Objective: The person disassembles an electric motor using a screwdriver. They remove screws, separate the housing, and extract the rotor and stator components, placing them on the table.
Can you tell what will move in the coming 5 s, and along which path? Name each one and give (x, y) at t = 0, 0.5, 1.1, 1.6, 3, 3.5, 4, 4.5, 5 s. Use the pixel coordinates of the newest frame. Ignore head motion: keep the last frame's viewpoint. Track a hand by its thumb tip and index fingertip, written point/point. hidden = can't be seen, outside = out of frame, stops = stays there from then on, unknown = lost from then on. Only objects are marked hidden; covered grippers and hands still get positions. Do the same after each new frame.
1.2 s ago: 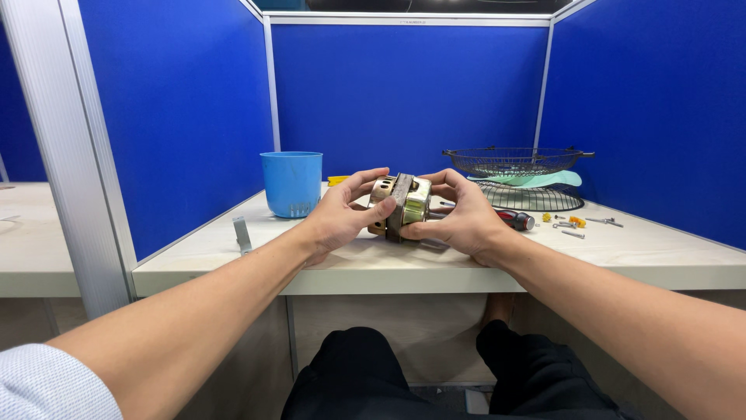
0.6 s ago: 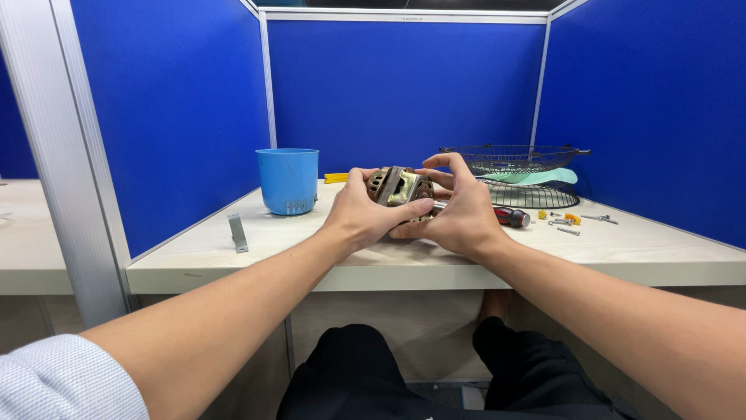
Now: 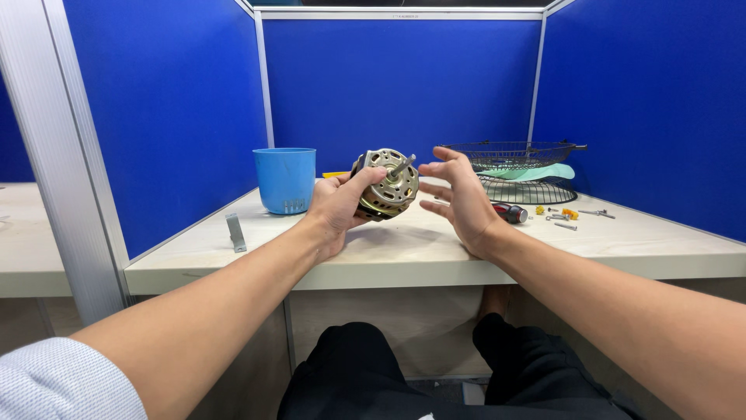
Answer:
metal electric motor: (384, 184) (397, 185) (400, 185) (380, 192) (388, 194) (394, 194) (399, 195) stops
silver motor screw: hidden hidden hidden hidden hidden hidden (422, 196) (464, 204) (571, 225)
left hand: (382, 171)/(384, 180) (385, 165)/(402, 177) (390, 170)/(403, 182) (393, 185)/(386, 186) (410, 215)/(368, 176) (417, 200)/(364, 170) (416, 211)/(367, 175) (421, 211)/(371, 176) (428, 212)/(372, 175)
right hand: (427, 164)/(428, 153) (418, 177)/(407, 187) (422, 177)/(412, 184) (418, 193)/(409, 188) (417, 197)/(415, 181) (421, 194)/(410, 191) (425, 194)/(419, 200) (444, 211)/(457, 199) (571, 228)/(580, 217)

